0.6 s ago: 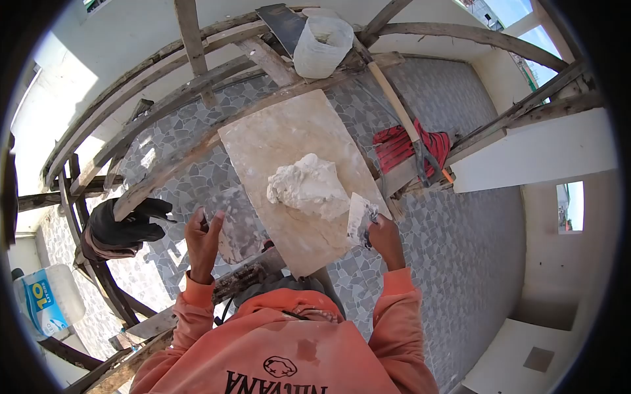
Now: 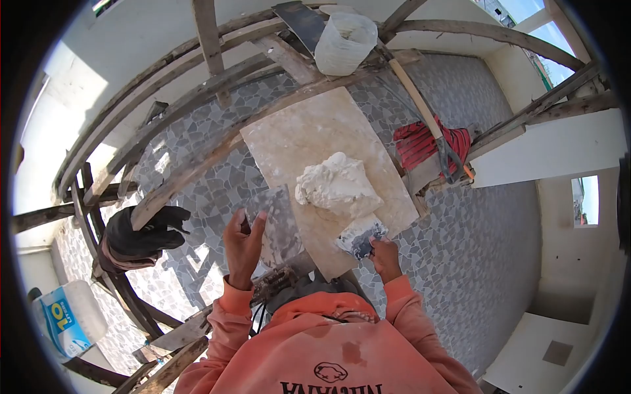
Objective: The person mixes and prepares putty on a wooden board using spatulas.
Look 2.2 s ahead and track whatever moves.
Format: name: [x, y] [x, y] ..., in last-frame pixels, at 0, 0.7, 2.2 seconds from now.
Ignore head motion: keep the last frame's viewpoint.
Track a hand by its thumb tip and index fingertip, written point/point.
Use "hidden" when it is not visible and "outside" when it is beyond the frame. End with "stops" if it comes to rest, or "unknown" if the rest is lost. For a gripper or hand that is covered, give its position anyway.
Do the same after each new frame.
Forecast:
wide metal spatula: [272, 225] [340, 180] [357, 182]
small putty-covered spatula: [363, 237] [358, 196] [360, 190]
left hand: [262, 214]/[249, 231] [346, 178]/[338, 169] [360, 170]/[354, 168]
right hand: [371, 237]/[370, 235] [360, 193]/[356, 194] [362, 186]/[360, 187]

